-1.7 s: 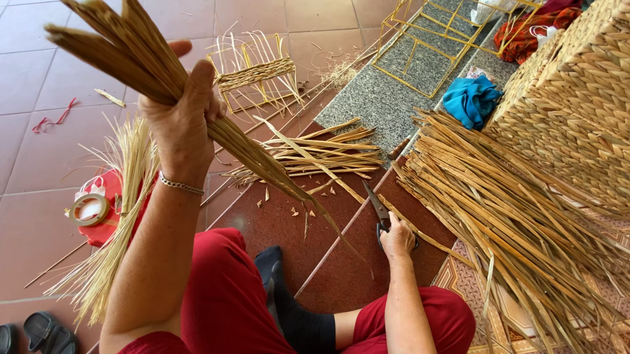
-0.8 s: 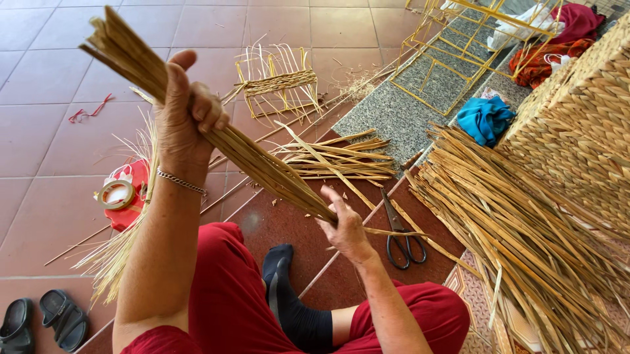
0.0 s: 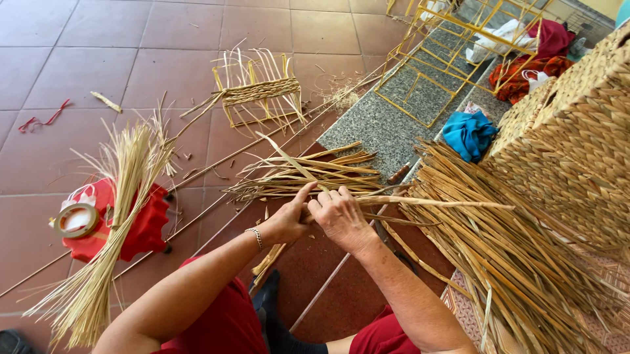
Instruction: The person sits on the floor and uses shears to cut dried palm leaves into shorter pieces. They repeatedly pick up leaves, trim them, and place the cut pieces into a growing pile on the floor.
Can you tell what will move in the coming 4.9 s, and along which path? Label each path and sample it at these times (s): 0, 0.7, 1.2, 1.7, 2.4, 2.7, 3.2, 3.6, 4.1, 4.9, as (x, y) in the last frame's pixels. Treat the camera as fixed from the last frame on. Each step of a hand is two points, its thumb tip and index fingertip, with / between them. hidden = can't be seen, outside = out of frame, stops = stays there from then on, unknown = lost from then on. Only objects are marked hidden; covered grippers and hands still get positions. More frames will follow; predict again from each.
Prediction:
black-handled metal shears: (388, 249) (382, 245) (382, 244) (360, 223) (349, 223) (356, 226) (362, 223) (355, 226) (376, 221) (386, 222)
bundle of dried palm leaves: (313, 208) (285, 176) (279, 183) (290, 185) (291, 188) (291, 187) (298, 200) (280, 173) (285, 189) (273, 203)
left hand: (312, 225)/(314, 182) (288, 173)/(299, 182) (294, 183)/(293, 176) (301, 191)/(307, 189) (303, 193)/(308, 193) (298, 192)/(303, 197) (305, 206)/(312, 206) (279, 181)/(285, 185) (286, 195)/(291, 196) (290, 211)/(282, 203)
right hand: (315, 206)/(316, 205) (382, 277)/(393, 262) (389, 269)/(399, 257) (376, 233)/(354, 217) (355, 239)/(343, 220) (365, 241)/(349, 218) (368, 233)/(352, 219) (363, 235)/(348, 216) (390, 237)/(367, 211) (388, 235)/(384, 209)

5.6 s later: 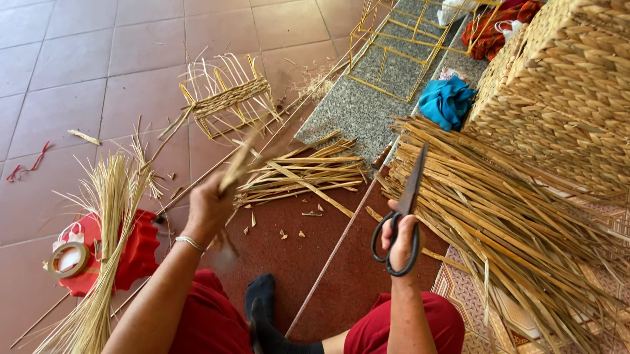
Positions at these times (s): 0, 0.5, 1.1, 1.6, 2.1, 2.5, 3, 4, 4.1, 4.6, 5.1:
black-handled metal shears: (407, 208) (441, 208) (434, 196) (455, 199) (479, 214) (422, 206) (367, 218) (399, 209) (385, 216) (325, 229) (348, 217)
bundle of dried palm leaves: (226, 185) (243, 136) (268, 187) (290, 186) (290, 186) hidden hidden hidden hidden hidden hidden
single dried palm leaf: (425, 252) (425, 252) (425, 252) (425, 252) (411, 229) (400, 213) (364, 208) (320, 180) (298, 155) (212, 135) (204, 146)
left hand: (238, 181)/(237, 174) (232, 122)/(251, 130) (251, 184)/(256, 188) (295, 199)/(292, 198) (394, 225)/(381, 223) (355, 201)/(338, 182) (332, 196)/(339, 189) (273, 149)/(279, 153) (243, 132)/(248, 136) (191, 128)/(198, 129) (168, 135)/(179, 137)
right hand: (412, 218)/(390, 204) (451, 218)/(425, 202) (443, 203)/(419, 193) (459, 212)/(443, 193) (479, 228)/(465, 205) (419, 216)/(413, 199) (367, 236)/(364, 207) (413, 226)/(381, 207) (405, 230)/(365, 211) (347, 228)/(308, 229) (371, 217)/(335, 217)

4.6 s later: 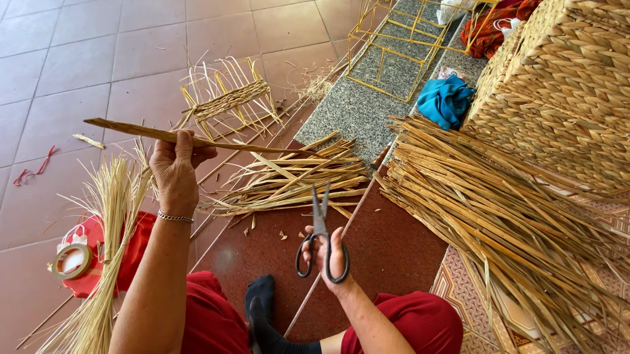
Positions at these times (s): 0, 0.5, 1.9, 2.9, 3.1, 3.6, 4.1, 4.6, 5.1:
black-handled metal shears: (321, 231) (345, 218) (476, 230) (494, 239) (491, 239) (480, 232) (454, 232) (407, 219) (387, 213)
bundle of dried palm leaves: hidden hidden hidden (411, 243) (404, 240) (402, 237) (370, 199) (285, 166) (296, 180)
left hand: (182, 133)/(190, 134) (160, 140)/(172, 142) (321, 178)/(327, 157) (365, 230)/(376, 224) (361, 234)/(387, 218) (389, 237)/(393, 231) (359, 199)/(344, 199) (293, 160)/(294, 166) (298, 170)/(310, 171)
right hand: (342, 230)/(305, 230) (367, 218)/(332, 218) (496, 243)/(456, 223) (512, 255)/(474, 227) (509, 253)/(471, 227) (493, 249)/(460, 217) (463, 260)/(426, 225) (405, 237)/(383, 215) (374, 235)/(372, 202)

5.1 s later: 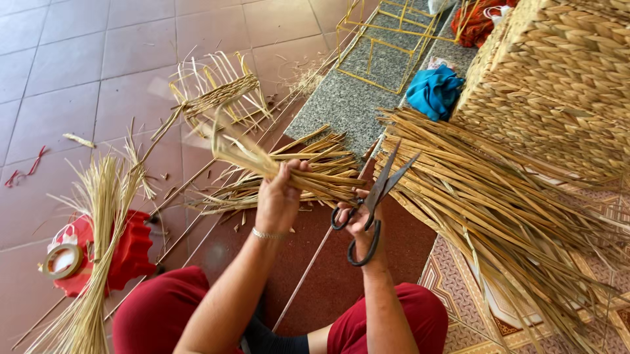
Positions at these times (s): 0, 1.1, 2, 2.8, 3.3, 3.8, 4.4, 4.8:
black-handled metal shears: (372, 203) (376, 203) (343, 213) (329, 219) stops
bundle of dried palm leaves: (281, 172) (326, 237) (281, 219) (273, 227) (270, 230) (264, 230) stops
left hand: (282, 162)/(295, 163) (324, 240)/(321, 241) (297, 221)/(297, 217) (292, 230)/(291, 219) (290, 235)/(290, 223) (283, 231)/(282, 220) stops
right hand: (358, 224)/(358, 192) (341, 224)/(347, 209) (356, 230)/(330, 207) (334, 229)/(322, 223) (337, 227)/(319, 217) (343, 222)/(318, 226) (334, 227)/(312, 224) (336, 227)/(315, 231)

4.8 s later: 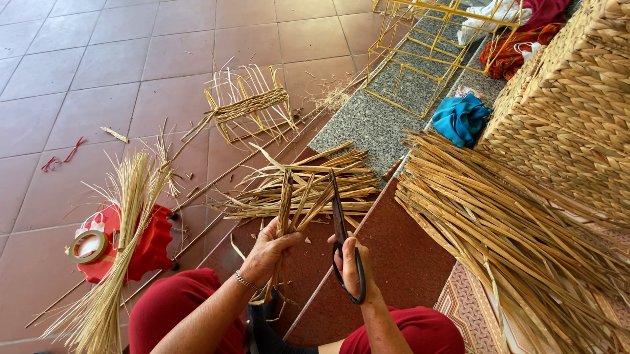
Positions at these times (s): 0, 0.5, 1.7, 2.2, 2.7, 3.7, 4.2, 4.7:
black-handled metal shears: (342, 232) (344, 234) (333, 237) (337, 234) (340, 234) (336, 238) (337, 235) (328, 244)
bundle of dried palm leaves: (282, 234) (265, 219) (269, 233) (273, 233) (274, 233) (276, 226) (285, 234) (287, 234)
left hand: (299, 235)/(297, 228) (284, 228)/(277, 223) (286, 222)/(289, 221) (289, 226)/(293, 224) (293, 230)/(296, 229) (288, 221)/(291, 214) (301, 233)/(302, 229) (299, 230)/(301, 221)
right hand: (353, 240)/(330, 243) (350, 238)/(338, 242) (352, 245)/(321, 243) (351, 244)/(326, 238) (348, 240)/(329, 245) (350, 249)/(325, 236) (345, 246)/(326, 238) (342, 253)/(318, 241)

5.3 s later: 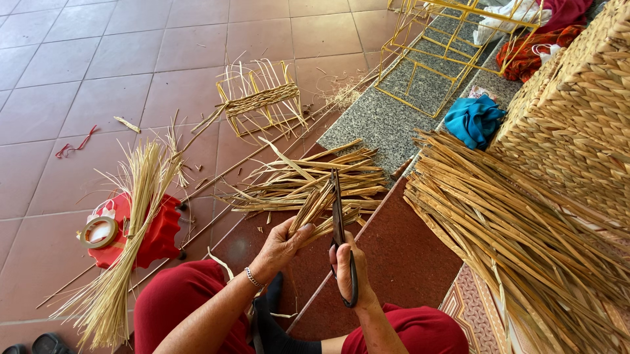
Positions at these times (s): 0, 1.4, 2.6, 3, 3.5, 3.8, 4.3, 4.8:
black-handled metal shears: (340, 234) (337, 235) (331, 237) (331, 238) (370, 223) (380, 218) (398, 245) (398, 257)
bundle of dried palm leaves: (296, 226) (298, 228) (297, 227) (300, 228) (284, 212) (283, 208) (240, 161) (233, 161)
left hand: (309, 227)/(315, 226) (309, 229)/(309, 218) (309, 226)/(308, 217) (311, 227)/(311, 225) (301, 220)/(300, 206) (300, 215)/(300, 202) (255, 141)/(262, 148) (255, 144)/(249, 126)
right hand: (348, 244)/(331, 248) (342, 243)/(330, 231) (335, 253)/(324, 232) (333, 249)/(325, 235) (366, 223)/(358, 226) (367, 229)/(370, 214) (387, 257)/(409, 248) (397, 267)/(407, 261)

